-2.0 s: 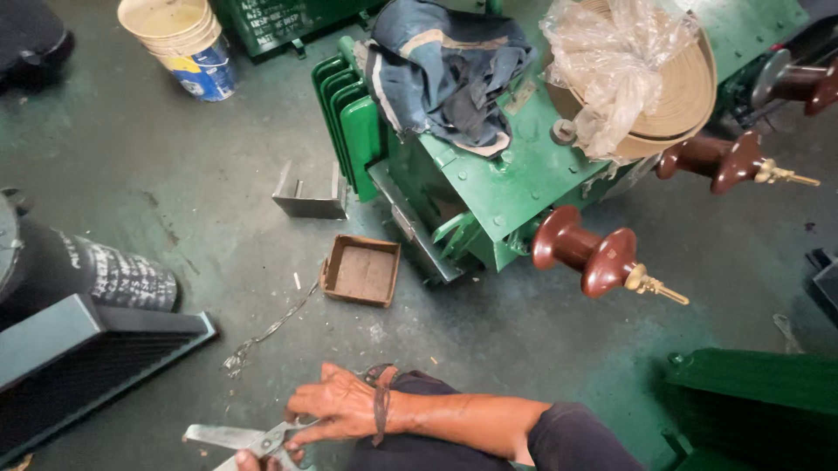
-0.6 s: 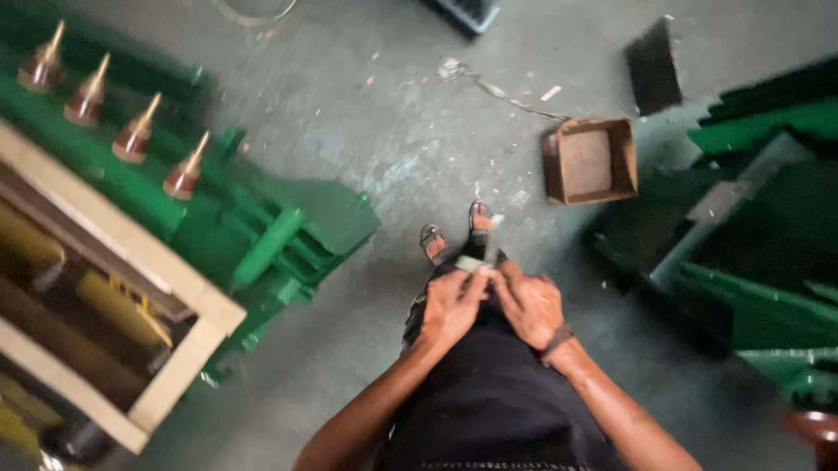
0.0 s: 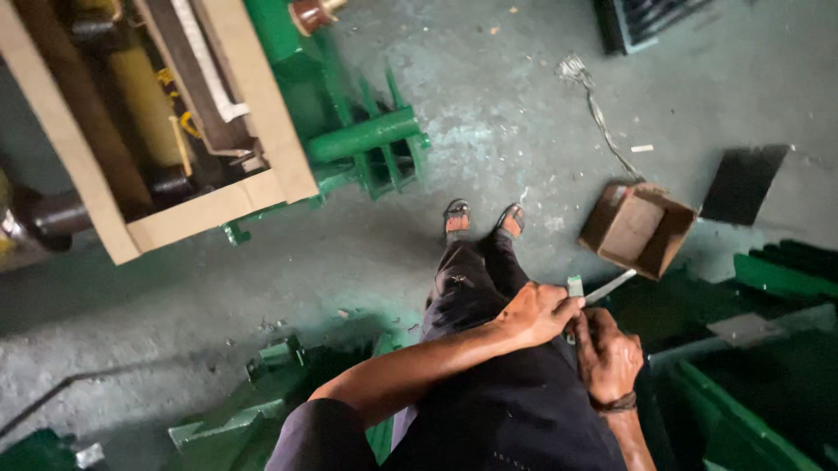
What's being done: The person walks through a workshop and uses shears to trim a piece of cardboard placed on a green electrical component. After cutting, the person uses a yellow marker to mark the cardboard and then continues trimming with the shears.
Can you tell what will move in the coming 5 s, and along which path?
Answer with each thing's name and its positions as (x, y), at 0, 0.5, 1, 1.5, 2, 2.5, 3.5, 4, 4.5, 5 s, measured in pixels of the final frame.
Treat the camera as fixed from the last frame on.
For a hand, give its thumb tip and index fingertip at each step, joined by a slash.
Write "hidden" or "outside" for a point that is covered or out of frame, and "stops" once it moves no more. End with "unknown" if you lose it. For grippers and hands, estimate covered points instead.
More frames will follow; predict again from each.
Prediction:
metal shears with green-tipped blade: (580, 302) (592, 291) (587, 287) (539, 222) (574, 70) outside outside outside outside outside
left hand: (582, 303)/(571, 307) (591, 293)/(580, 298) (586, 291)/(573, 297) (545, 222)/(538, 233) (575, 72)/(570, 78) outside outside outside outside outside
right hand: (576, 316)/(579, 323) (595, 304)/(593, 313) (585, 300)/(583, 305) (546, 229)/(543, 236) (584, 72)/(571, 78) outside outside outside outside outside

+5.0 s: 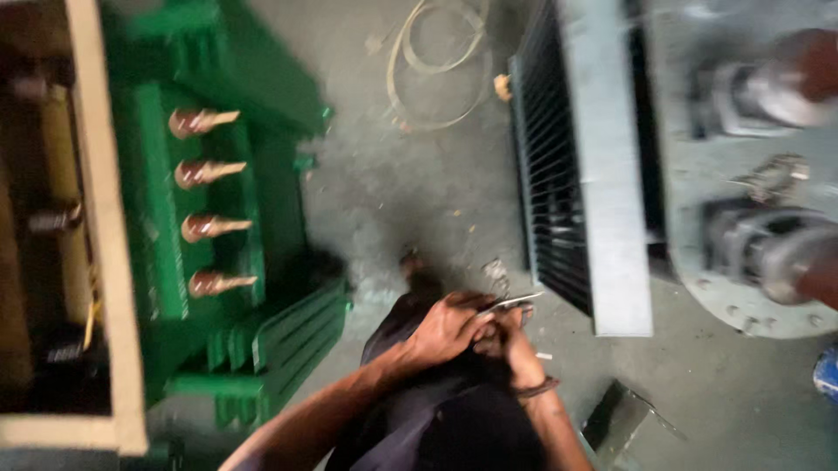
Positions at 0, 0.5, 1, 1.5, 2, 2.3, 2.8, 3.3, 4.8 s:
metal shears with green-tipped blade: (495, 307) (452, 240) (399, 100) outside outside outside outside outside outside
left hand: (487, 317)/(480, 325) (438, 250)/(443, 248) (385, 95)/(387, 83) outside outside outside outside outside outside
right hand: (495, 303)/(479, 312) (464, 244)/(455, 263) (412, 119)/(410, 128) outside outside outside outside outside outside

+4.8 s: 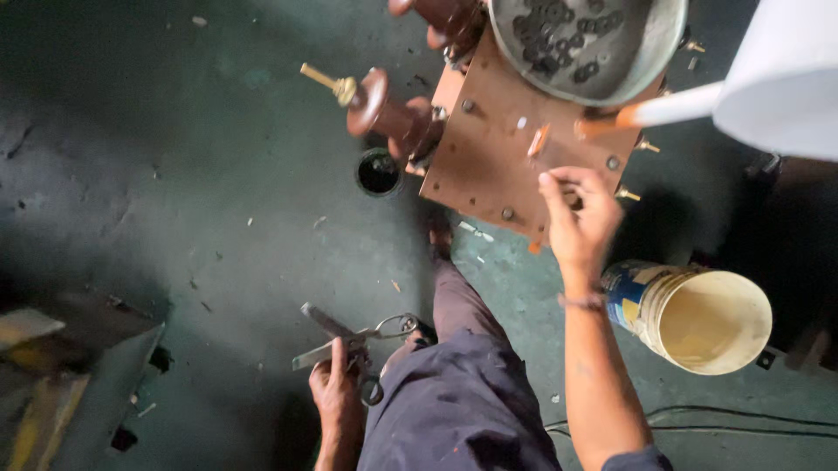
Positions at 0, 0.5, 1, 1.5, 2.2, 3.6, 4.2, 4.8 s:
metal shears with green-tipped blade: (354, 343) (355, 310) (373, 235) (346, 230) (326, 280) (344, 279) (339, 279) (327, 299)
left hand: (337, 342)/(354, 349) (344, 312)/(353, 309) (360, 251)/(374, 244) (354, 250)/(348, 229) (328, 301)/(319, 275) (339, 306)/(326, 280) (333, 304)/(323, 281) (324, 321)/(316, 300)
right hand: (544, 174)/(552, 172) (556, 54)/(560, 37) (548, 28)/(551, 17) (364, 239)/(358, 222) (344, 284)/(339, 266) (360, 275)/(373, 277) (363, 300)/(368, 278) (342, 301)/(347, 292)

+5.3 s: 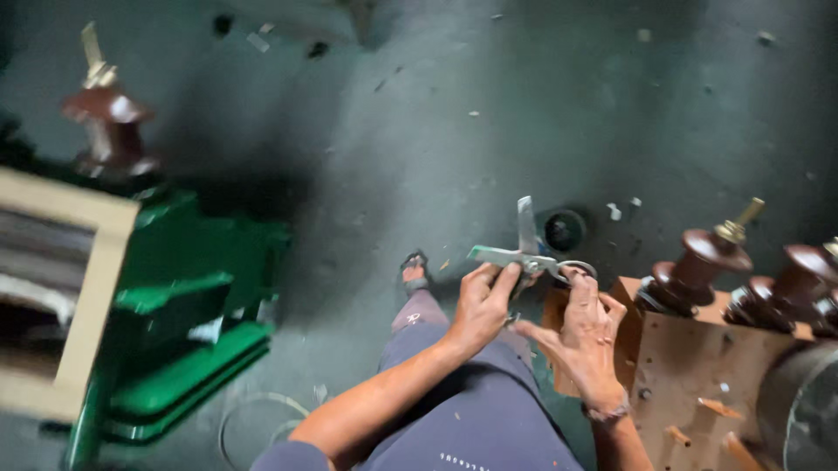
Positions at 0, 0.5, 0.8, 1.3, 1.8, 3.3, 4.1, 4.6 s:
metal shears with green-tipped blade: (530, 263) (467, 281) (427, 331) (299, 403) (228, 444) (163, 434) (160, 443) (149, 453)
left hand: (516, 269)/(528, 266) (456, 294)/(470, 294) (417, 349)/(421, 326) (287, 429)/(293, 407) outside/(215, 459) (129, 459)/(140, 436) (138, 462)/(156, 459) outside
right hand: (514, 323)/(568, 270) (486, 327)/(495, 283) (452, 376)/(447, 327) (314, 400)/(329, 394) (251, 433)/(268, 426) (190, 424)/(207, 404) (180, 446)/(212, 440) (172, 447)/(210, 436)

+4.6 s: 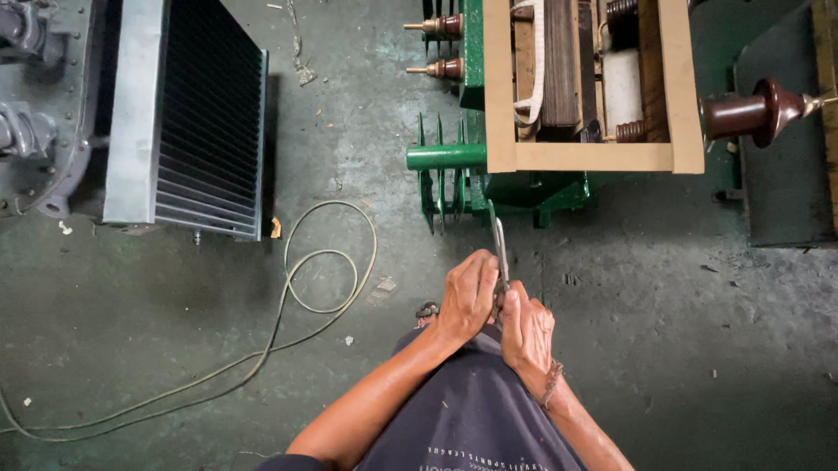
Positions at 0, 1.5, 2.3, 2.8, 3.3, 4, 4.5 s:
metal shears with green-tipped blade: (504, 272) (503, 281) (503, 269) (510, 262) (512, 259) (522, 259) (514, 241)
left hand: (493, 261)/(493, 271) (506, 279)/(490, 282) (499, 261)/(507, 271) (502, 244)/(510, 253) (509, 259)/(495, 264) (506, 285)/(516, 267) (503, 268)/(510, 246)
right hand: (515, 291)/(502, 304) (520, 300)/(496, 328) (525, 284)/(501, 301) (540, 285)/(510, 306) (531, 285)/(512, 308) (561, 280)/(516, 288) (497, 305)/(532, 264)

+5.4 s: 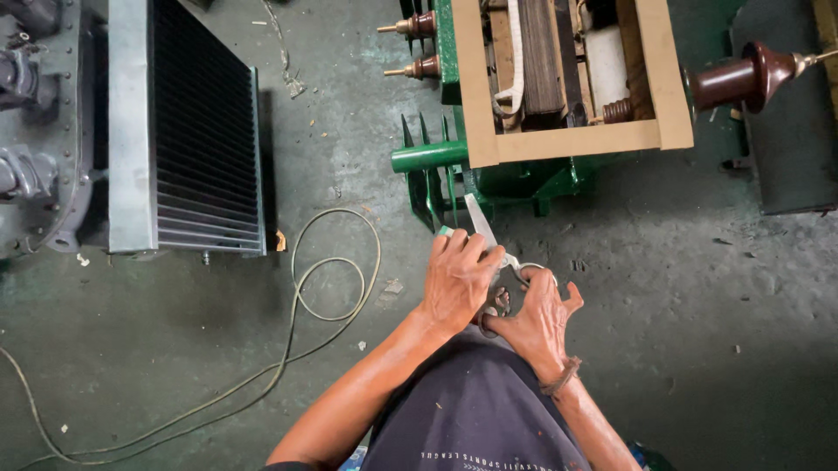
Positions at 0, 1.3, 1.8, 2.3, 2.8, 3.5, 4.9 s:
metal shears with green-tipped blade: (495, 255) (500, 274) (492, 258) (496, 269) (509, 277) (506, 276) (519, 281)
left hand: (494, 264)/(497, 252) (503, 284)/(494, 251) (493, 280)/(498, 255) (508, 280)/(500, 260) (517, 297)/(509, 261) (514, 289)/(505, 254) (527, 294)/(516, 256)
right hand: (484, 317)/(524, 271) (470, 342)/(492, 276) (488, 300)/(524, 263) (482, 308)/(516, 281) (479, 326)/(484, 290) (479, 335)/(489, 294) (499, 352)/(505, 292)

